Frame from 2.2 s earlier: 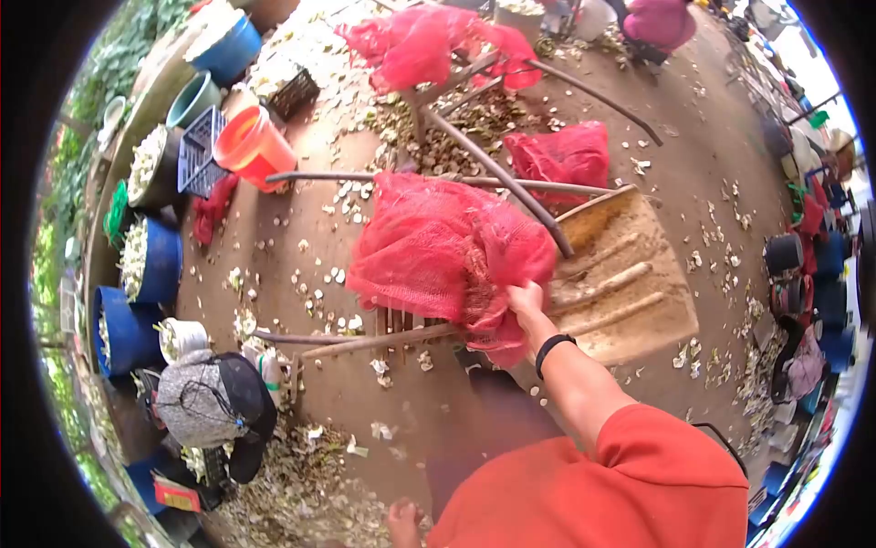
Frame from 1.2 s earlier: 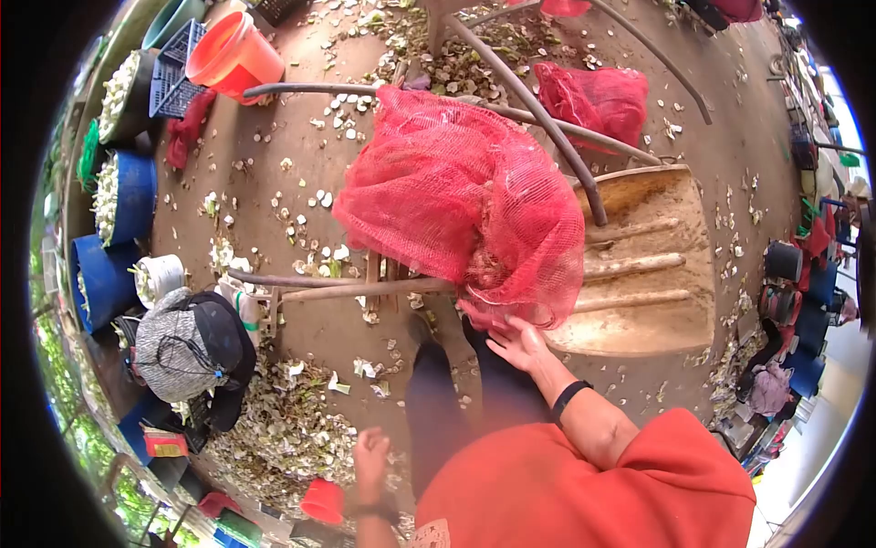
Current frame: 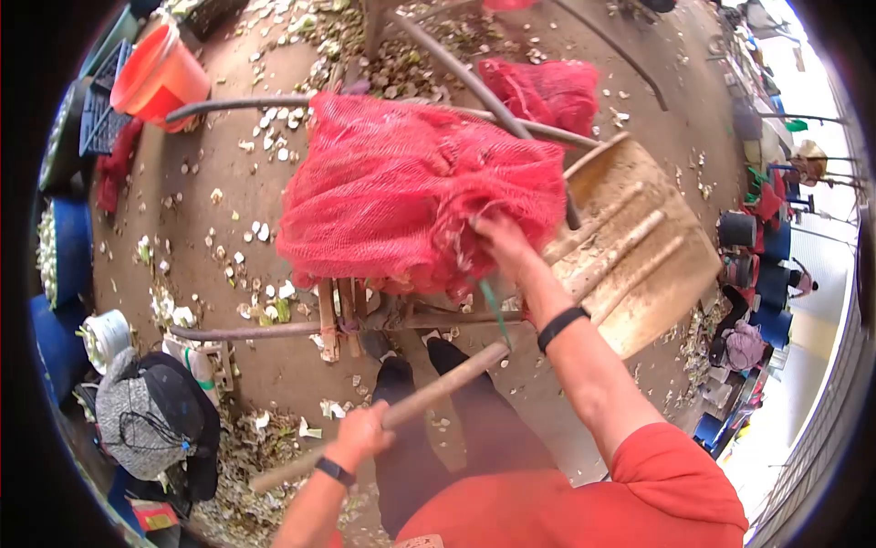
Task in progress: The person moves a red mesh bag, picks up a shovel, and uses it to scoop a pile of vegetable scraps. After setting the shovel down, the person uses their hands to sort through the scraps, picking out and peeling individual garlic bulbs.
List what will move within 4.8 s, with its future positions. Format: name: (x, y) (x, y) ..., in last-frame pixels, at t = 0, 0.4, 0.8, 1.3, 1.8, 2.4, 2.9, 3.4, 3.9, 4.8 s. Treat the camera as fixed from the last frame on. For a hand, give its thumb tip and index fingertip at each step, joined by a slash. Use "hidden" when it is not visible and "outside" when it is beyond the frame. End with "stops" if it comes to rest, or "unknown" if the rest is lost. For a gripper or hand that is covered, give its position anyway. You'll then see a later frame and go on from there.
red mesh bag: (418, 192) (391, 211) (391, 211) (391, 211) (391, 211) (391, 211) (391, 211) (391, 211) (391, 211) hidden
wooden-handled scoop shovel: (616, 258) (606, 255) (606, 294) (629, 296) (574, 380) (296, 528) (285, 462) outside outside outside
left hand: (392, 434)/(385, 416) (458, 537)/(448, 517) outside/(477, 542) outside outside outside outside outside outside outside
right hand: (475, 221)/(471, 210) (560, 382)/(558, 378) (563, 386)/(562, 396) (598, 415)/(602, 420) (550, 492)/(553, 491) outside outside outside outside outside

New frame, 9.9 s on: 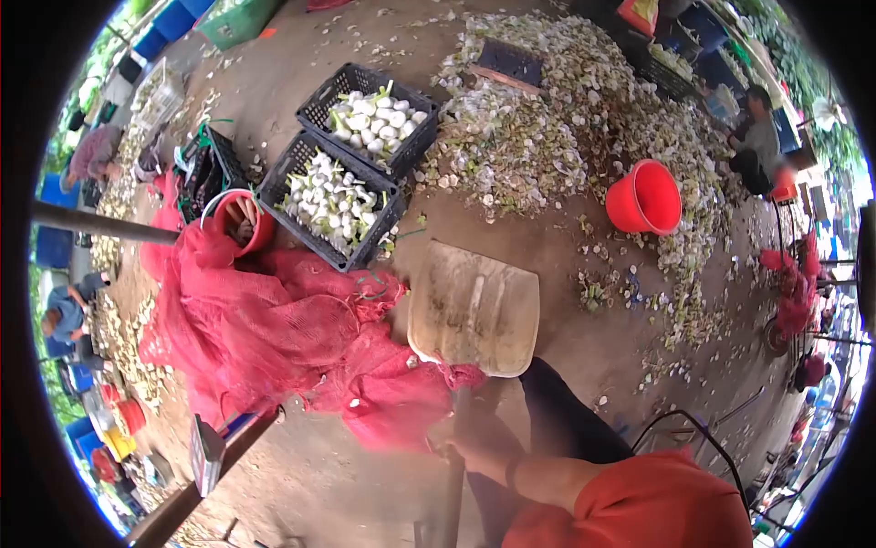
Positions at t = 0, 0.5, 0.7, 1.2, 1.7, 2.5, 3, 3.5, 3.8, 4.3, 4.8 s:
wooden-handled scoop shovel: hidden (524, 219) (540, 187) (564, 112) (563, 116) (548, 129) (548, 131) (551, 137) (548, 127) (536, 123) (537, 123)
small wooden stool with black seat: (508, 64) (508, 64) (508, 64) (508, 64) (508, 64) (508, 64) (499, 29) (527, 10) (580, 1) (656, 134) (600, 329)
heap of garlic peel scraps: (527, 130) (527, 130) (553, 113) (561, 85) (554, 70) (542, 93) stops

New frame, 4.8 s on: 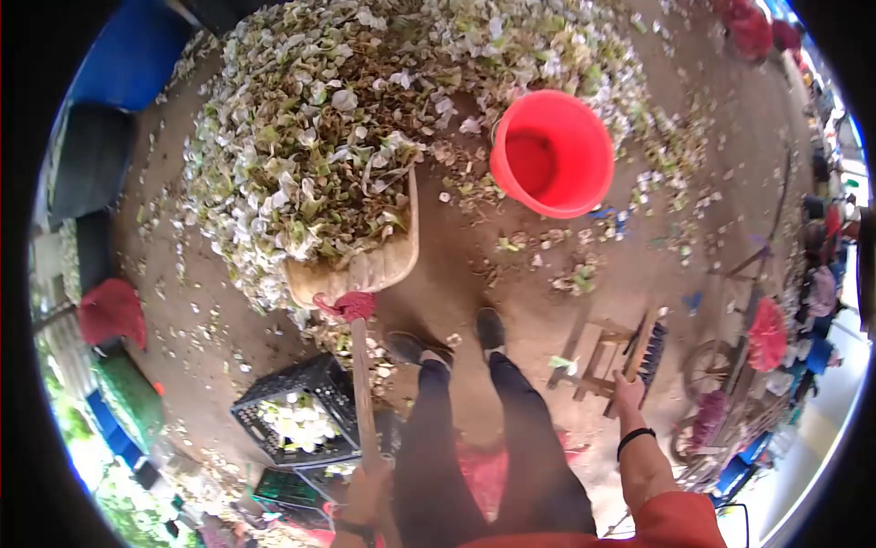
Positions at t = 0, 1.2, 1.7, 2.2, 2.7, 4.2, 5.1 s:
small wooden stool with black seat: (616, 359) hidden hidden hidden (531, 310) stops
heap of garlic peel scraps: (315, 144) (315, 144) (315, 144) (325, 150) (328, 148) (399, 240) (351, 145)
left hand: (389, 466)/(385, 466) (260, 245)/(257, 250) (234, 133)/(218, 160) (253, 155)/(250, 161) (280, 165)/(281, 167) (400, 273)/(401, 276) (293, 105)/(286, 102)
right hand: (615, 375)/(622, 378) (378, 100)/(387, 96) (292, 58)/(295, 38) (311, 69)/(318, 56) (310, 82)/(317, 79) (417, 237)/(419, 228) (347, 73)/(340, 55)

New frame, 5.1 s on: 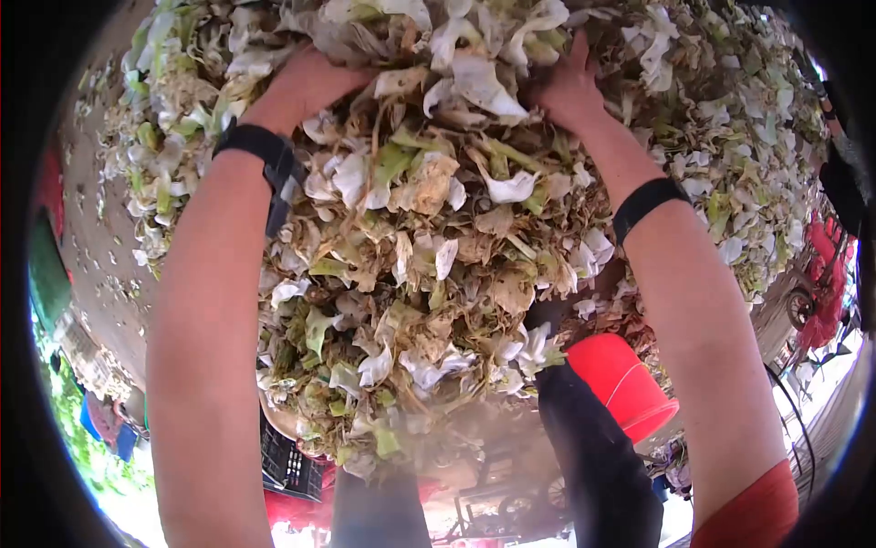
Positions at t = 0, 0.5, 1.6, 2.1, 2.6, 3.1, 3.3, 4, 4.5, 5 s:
heap of garlic peel scraps: (424, 205) (416, 247) (349, 271) (378, 263) (390, 263) (387, 254) (336, 300) stops
garlic bulb with green stem: hidden hidden hidden hidden hidden hidden hidden hidden (441, 452) (402, 525)
left hand: (368, 84)/(357, 50) (342, 246)/(338, 186) (328, 429)/(323, 411) (178, 300)/(168, 286) (326, 275)/(323, 229) (381, 367)/(401, 329) (384, 362)/(405, 324) (388, 368)/(402, 334) (418, 462)/(409, 416) (422, 529)/(391, 517)
right hand: (525, 86)/(542, 36) (476, 230)/(493, 205) (374, 421)/(380, 380) (616, 203)/(635, 202) (454, 316)/(463, 281) (439, 390)/(431, 376) (519, 268)/(509, 255) (464, 421)/(506, 308) (472, 478)/(467, 436) (422, 520)/(412, 510)

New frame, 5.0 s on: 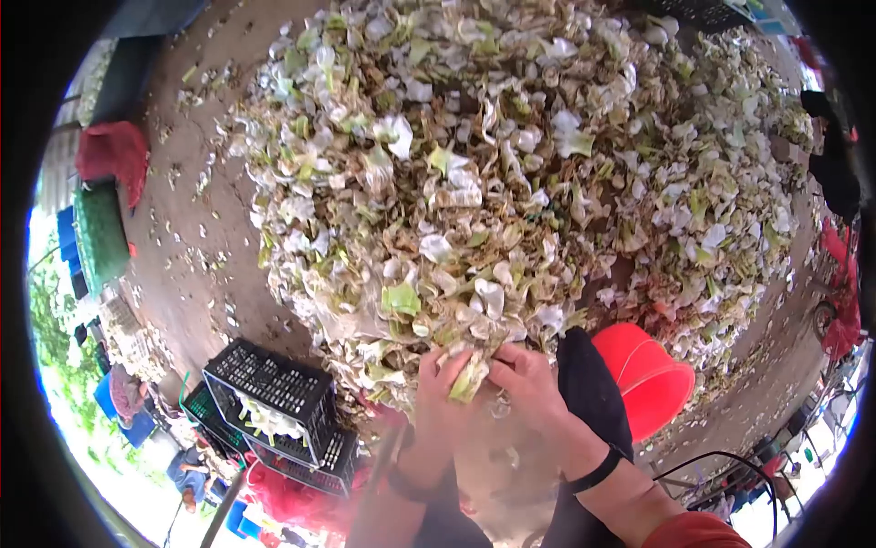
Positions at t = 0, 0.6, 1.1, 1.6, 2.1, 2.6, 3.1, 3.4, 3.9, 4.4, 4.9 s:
garlic bulb with green stem: (469, 373) (464, 379) (463, 383) (449, 387) (452, 411) (433, 408) (443, 435) (423, 416) (426, 427) (433, 441) (425, 433)
left hand: (482, 388)/(466, 351) (482, 395)/(457, 365) (427, 379)/(458, 371) (432, 385)/(448, 370) (433, 412)/(448, 388) (425, 411)/(427, 388) (436, 432)/(439, 405) (429, 427)/(420, 390) (446, 438)/(429, 407) (444, 452)/(433, 420) (440, 445)/(424, 418)
right hand: (486, 362)/(479, 361) (487, 371)/(483, 371) (477, 374)/(467, 361) (473, 381)/(468, 373) (499, 350)/(485, 338) (463, 403)/(453, 389) (477, 380)/(474, 371) (461, 401)/(443, 382) (448, 423)/(444, 415) (455, 398)/(448, 393) (442, 432)/(438, 427)

